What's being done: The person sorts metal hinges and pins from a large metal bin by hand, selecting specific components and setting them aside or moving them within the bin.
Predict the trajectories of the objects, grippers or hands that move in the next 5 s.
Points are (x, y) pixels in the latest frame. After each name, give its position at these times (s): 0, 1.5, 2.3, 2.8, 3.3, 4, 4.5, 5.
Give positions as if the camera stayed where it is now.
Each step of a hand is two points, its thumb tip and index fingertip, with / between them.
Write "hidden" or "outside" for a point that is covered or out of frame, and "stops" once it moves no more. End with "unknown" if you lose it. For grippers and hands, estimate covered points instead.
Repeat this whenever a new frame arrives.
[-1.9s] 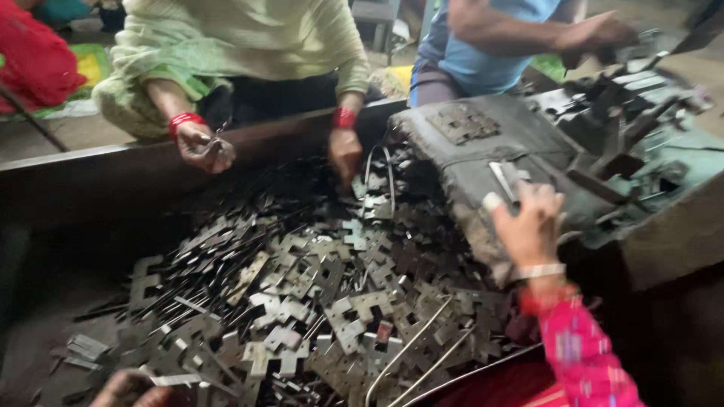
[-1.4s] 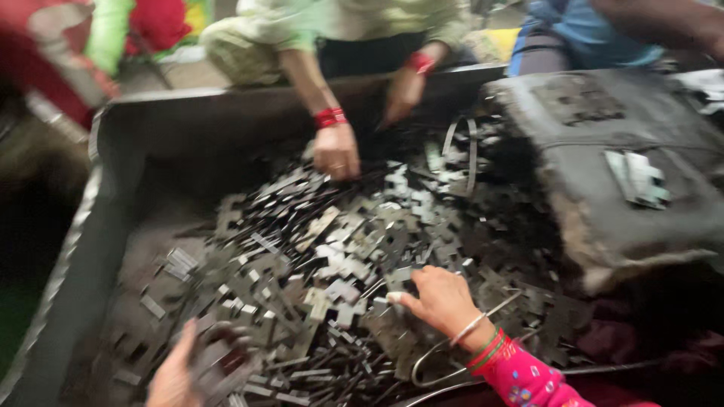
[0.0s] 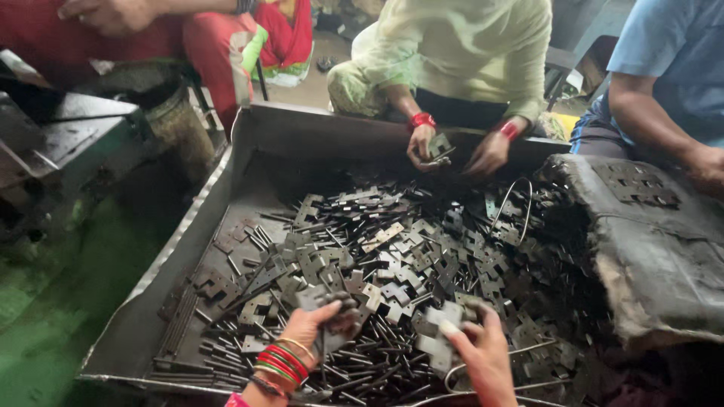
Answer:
metal hinge: (326, 311) (703, 237) outside hidden hidden hidden hidden hidden
left hand: (333, 295)/(342, 296) (380, 328)/(379, 324) outside outside outside outside outside unknown
right hand: (448, 327)/(467, 303) (672, 245)/(723, 245) (424, 371)/(437, 359) (415, 361)/(440, 366) (416, 357)/(440, 360) (415, 358)/(441, 362) (405, 361)/(429, 351) unknown

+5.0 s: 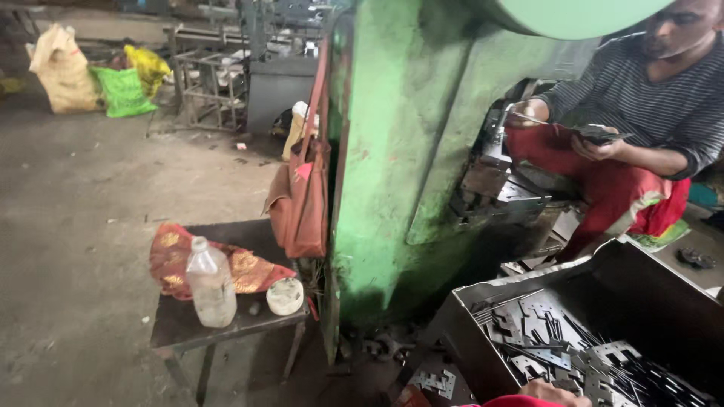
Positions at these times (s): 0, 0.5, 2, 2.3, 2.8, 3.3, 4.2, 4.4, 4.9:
metal hinge: hidden hidden hidden hidden hidden (626, 308) (654, 370) (647, 406) outside

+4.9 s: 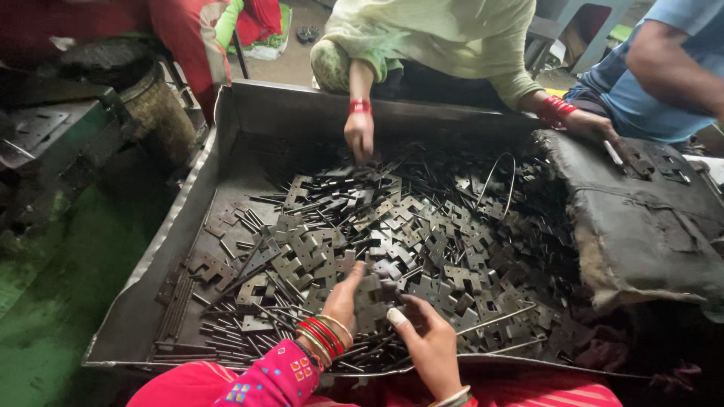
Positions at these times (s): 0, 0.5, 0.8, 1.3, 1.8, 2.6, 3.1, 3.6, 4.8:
metal hinge: (376, 301) (392, 298) (503, 236) (626, 222) (646, 223) stops
metal hinge: hidden hidden hidden (353, 295) (292, 255) (338, 248) (371, 304) (408, 311) (687, 240)
left hand: (355, 262)/(381, 276) (353, 277)/(351, 272) (311, 308)/(316, 288) (360, 311)/(360, 295) (280, 224)/(294, 232) (364, 264)/(366, 266) (355, 264)/(381, 279) (359, 274)/(349, 275) (315, 276)/(316, 268)
right hand: (393, 317)/(399, 300) (411, 313)/(408, 302) (528, 254)/(532, 247) (598, 228)/(640, 223) (420, 310)/(428, 277) (453, 289)/(460, 283) (382, 290)/(381, 284) (419, 322)/(417, 313) (541, 264)/(555, 254)

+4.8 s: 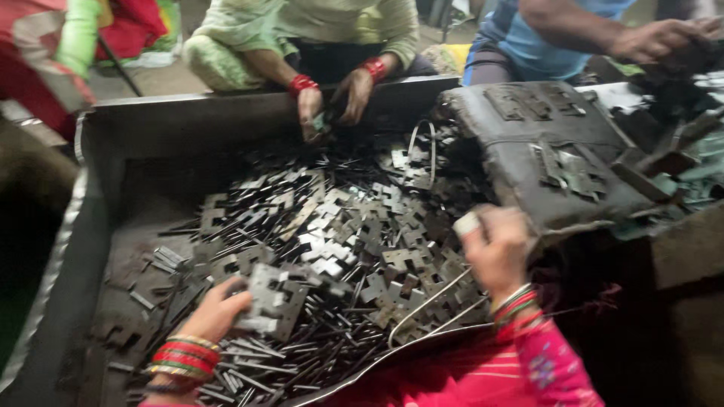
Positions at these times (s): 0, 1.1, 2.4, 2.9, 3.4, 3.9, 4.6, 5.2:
metal hinge: hidden (376, 251) (338, 303) (416, 262) (622, 172) (604, 180) stops
metal hinge: hidden hidden hidden hidden hidden (417, 256) (389, 267) (332, 297)
left hand: (249, 296)/(251, 286) (314, 284)/(316, 285) (286, 305)/(268, 288) (287, 288)/(289, 285) (310, 303)/(302, 299) (345, 312)/(336, 301) (257, 253)/(288, 264) (308, 278)/(317, 285)
right hand: (465, 228)/(476, 216) (394, 264)/(395, 258) (357, 313)/(357, 298) (420, 278)/(421, 266) (625, 171)/(639, 172) (423, 253)/(423, 256) (394, 274)/(388, 264) (325, 311)/(331, 297)

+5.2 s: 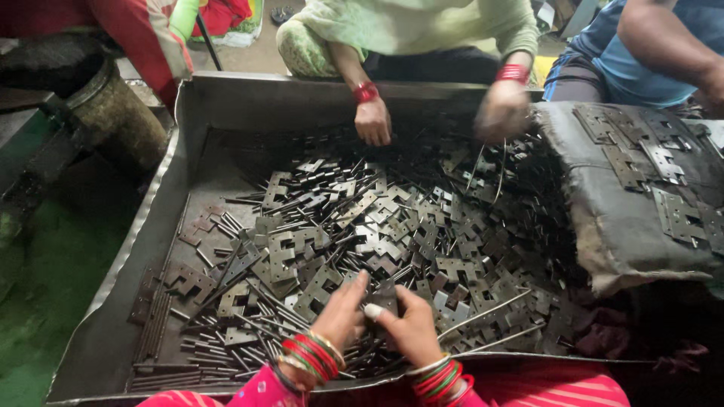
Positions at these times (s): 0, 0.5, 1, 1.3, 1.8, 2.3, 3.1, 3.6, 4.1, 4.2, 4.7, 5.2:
metal hinge: (382, 300) (410, 310) (377, 301) (364, 304) (383, 306) (491, 242) (637, 210) stops
metal hinge: hidden hidden hidden hidden hidden hidden hidden (424, 297) (464, 274) (463, 282) (373, 305) (407, 314)
left hand: (361, 276)/(368, 284) (332, 290)/(314, 283) (361, 279)/(378, 291) (355, 288)/(363, 283) (311, 265)/(307, 268) (286, 237)/(286, 237) (387, 293)/(394, 318) (372, 314)/(369, 302) (393, 299)/(391, 293) (372, 272)/(375, 270) (350, 270)/(377, 280) (390, 285)/(395, 290)
right hand: (373, 312)/(380, 300) (407, 306)/(403, 293) (377, 304)/(393, 286) (396, 311)/(406, 294) (401, 313)/(399, 301) (496, 269)/(498, 261) (448, 269)/(458, 257) (423, 292)/(433, 290) (469, 292)/(477, 273) (465, 298)/(471, 277) (386, 308)/(393, 284) (411, 325)/(407, 311)

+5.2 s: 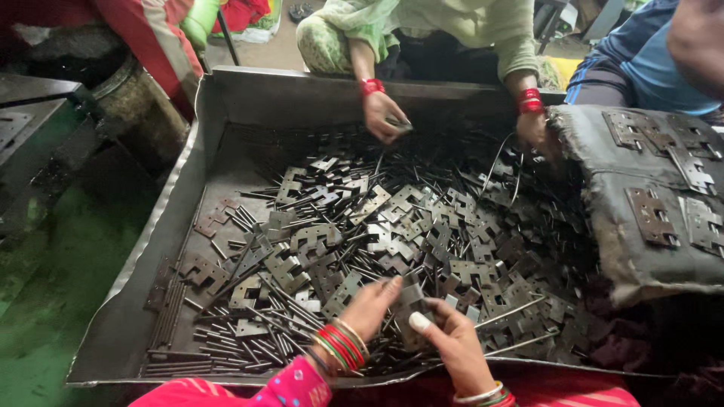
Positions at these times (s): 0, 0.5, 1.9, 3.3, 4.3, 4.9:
metal hinge: (413, 311) (426, 296) (650, 178) hidden hidden hidden
metal hinge: hidden hidden hidden (340, 248) (397, 280) (400, 301)
left hand: (396, 281)/(401, 286) (330, 270)/(331, 267) (362, 299)/(350, 274) (344, 245)/(349, 235) (385, 268)/(397, 271) (384, 266)/(400, 273)
right hand: (416, 322)/(413, 308) (434, 306)/(435, 291) (428, 313)/(444, 303) (424, 321)/(422, 302) (416, 287)/(422, 276) (414, 315)/(409, 302)

